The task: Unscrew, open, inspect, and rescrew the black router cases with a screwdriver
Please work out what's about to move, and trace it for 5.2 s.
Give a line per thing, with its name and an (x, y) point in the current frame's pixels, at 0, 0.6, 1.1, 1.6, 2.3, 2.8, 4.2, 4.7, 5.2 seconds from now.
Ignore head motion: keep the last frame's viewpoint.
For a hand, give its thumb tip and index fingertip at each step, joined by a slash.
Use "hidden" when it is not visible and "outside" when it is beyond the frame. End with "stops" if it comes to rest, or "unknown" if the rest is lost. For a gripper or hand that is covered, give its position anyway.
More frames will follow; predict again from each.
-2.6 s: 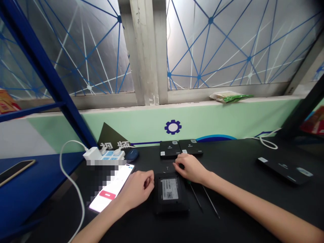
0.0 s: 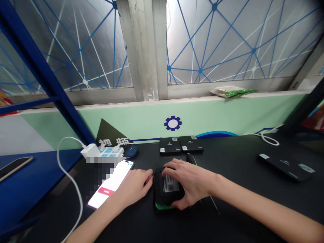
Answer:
black router cover with white label: (170, 186) (170, 179) (162, 154) stops
green circuit board: (164, 206) (164, 206) (164, 206) (164, 206) (164, 206) (169, 191) (166, 188) (187, 164) (189, 164)
right hand: (175, 208)/(164, 178) (175, 202)/(163, 171) (162, 167)/(158, 148) (160, 165)/(156, 147) (163, 161)/(159, 151) (182, 182)/(179, 180) (180, 183)/(181, 182) (187, 168)/(188, 167) (188, 167)/(190, 167)

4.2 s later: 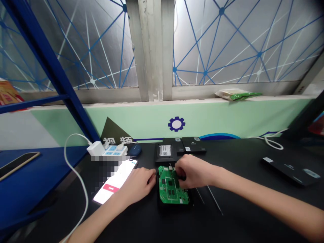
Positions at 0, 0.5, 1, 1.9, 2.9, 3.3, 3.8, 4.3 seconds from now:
green circuit board: (172, 186) (195, 163) (196, 163) (187, 178) (178, 183) (176, 186) (174, 187) (174, 188)
right hand: (184, 182)/(185, 181) (192, 168)/(192, 166) (193, 167)/(194, 167) (186, 178)/(187, 177) (185, 182)/(186, 180) (185, 183)/(185, 182) (183, 183)/(183, 182) (183, 182)/(182, 182)

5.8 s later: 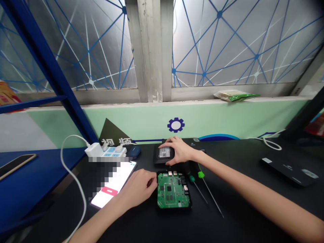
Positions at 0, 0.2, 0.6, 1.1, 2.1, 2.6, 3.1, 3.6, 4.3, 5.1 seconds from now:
black router cover with white label: (164, 155) (164, 154) (166, 153) (177, 174) (170, 189) stops
right hand: (168, 166)/(160, 148) (168, 166)/(160, 148) (169, 165)/(165, 148) (186, 191)/(182, 167) (180, 214)/(177, 185) (178, 217)/(170, 180) (176, 207)/(165, 187) (175, 206)/(163, 189) (174, 204)/(162, 187) (169, 211)/(156, 186)

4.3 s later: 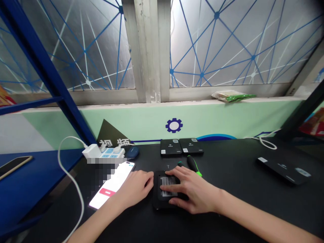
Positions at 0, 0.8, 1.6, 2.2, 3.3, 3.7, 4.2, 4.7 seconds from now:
left hand: (152, 177)/(148, 186) (150, 177)/(145, 187) (149, 177)/(145, 186) (150, 177)/(145, 186) (157, 175)/(148, 183) (158, 176)/(150, 181) (161, 190)/(157, 174) (161, 189)/(156, 173)
right hand: (172, 204)/(160, 188) (167, 212)/(154, 187) (169, 201)/(154, 187) (173, 198)/(162, 174) (190, 176)/(200, 185) (191, 184)/(203, 191) (187, 185)/(182, 172) (182, 205)/(175, 167)

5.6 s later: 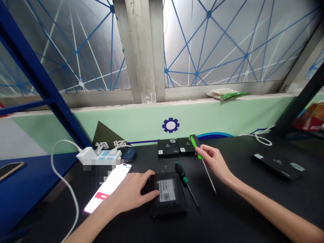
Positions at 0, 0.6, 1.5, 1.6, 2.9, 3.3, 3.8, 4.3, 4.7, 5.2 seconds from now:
black router cover with white label: (168, 192) (167, 193) (168, 194) (168, 194) (166, 187) (166, 184) stops
black router case shell: (169, 200) (168, 200) (168, 201) (169, 201) (167, 193) (166, 191) stops
lime green and black screwdriver: (202, 160) (186, 162) (187, 163) (188, 163) (192, 159) (189, 162) stops
left hand: (157, 191)/(154, 177) (158, 189)/(154, 178) (158, 189)/(155, 178) (159, 189)/(155, 178) (158, 182)/(154, 173) (155, 182)/(155, 174) (156, 187)/(162, 178) (157, 187)/(164, 180) (155, 185)/(161, 178) (157, 185)/(163, 175)
right hand: (197, 148)/(201, 159) (187, 165)/(188, 162) (187, 165)/(187, 164) (188, 164)/(189, 163) (193, 155)/(194, 160) (190, 157)/(192, 163) (190, 157)/(191, 162) stops

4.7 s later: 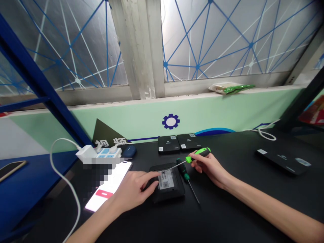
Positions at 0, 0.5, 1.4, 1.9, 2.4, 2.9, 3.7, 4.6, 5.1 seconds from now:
lime green and black screwdriver: (188, 159) (190, 160) (184, 161) (182, 162) (184, 162) (192, 158) (195, 156) (200, 154) (197, 160)
left hand: (155, 182)/(161, 175) (157, 182)/(163, 172) (152, 173)/(147, 182) (154, 174)/(148, 182) (154, 175)/(147, 184) (154, 174)/(148, 181) (153, 175)/(144, 186) stops
right hand: (191, 155)/(191, 158) (193, 155)/(193, 157) (189, 156)/(186, 157) (188, 158)/(184, 158) (189, 157)/(186, 159) (196, 153)/(197, 156) (200, 148)/(200, 153) (202, 144)/(204, 150) (199, 151)/(200, 156)

